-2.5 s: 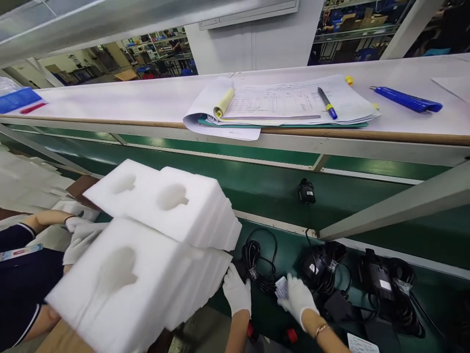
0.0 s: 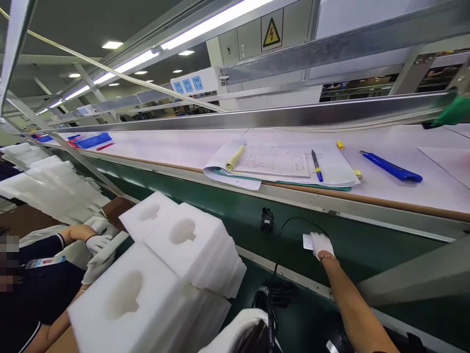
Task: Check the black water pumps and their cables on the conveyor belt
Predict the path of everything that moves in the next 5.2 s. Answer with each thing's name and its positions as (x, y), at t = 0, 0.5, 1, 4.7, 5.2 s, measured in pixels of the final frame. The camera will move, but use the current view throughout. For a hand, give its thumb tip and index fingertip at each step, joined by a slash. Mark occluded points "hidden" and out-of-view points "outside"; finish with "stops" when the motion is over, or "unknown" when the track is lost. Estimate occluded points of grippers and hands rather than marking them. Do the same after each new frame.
black control box with white label: (309, 241) (301, 250) stops
black power adapter with coiled cable: (263, 324) (277, 316) (300, 303) (328, 263) (292, 223)

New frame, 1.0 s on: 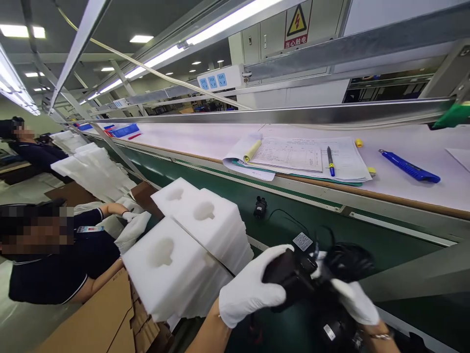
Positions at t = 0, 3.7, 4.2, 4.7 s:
black power adapter with coiled cable: (301, 275) (331, 249) (300, 216) (294, 222)
left hand: (290, 296)/(294, 250) (281, 244)/(285, 248) (264, 210)/(271, 200) (273, 212)/(276, 209)

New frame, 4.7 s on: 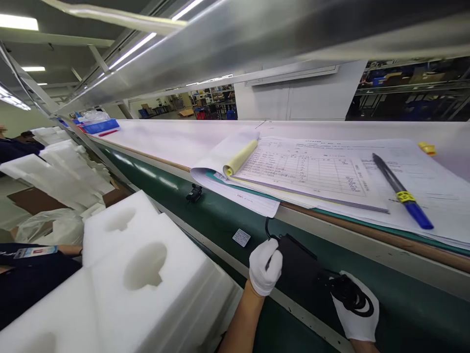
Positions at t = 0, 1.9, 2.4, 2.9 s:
black power adapter with coiled cable: (308, 273) (252, 245) stops
right hand: (335, 283)/(342, 274) (301, 289)/(300, 280) unknown

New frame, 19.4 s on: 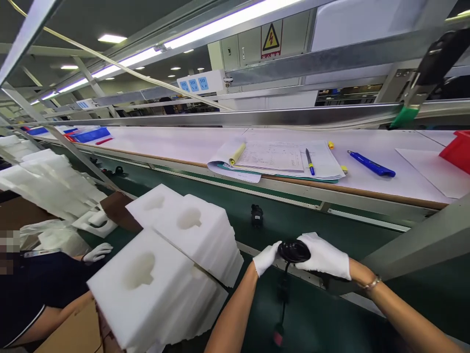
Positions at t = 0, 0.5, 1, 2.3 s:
black power adapter with coiled cable: (292, 253) (290, 246) (288, 238) (312, 235)

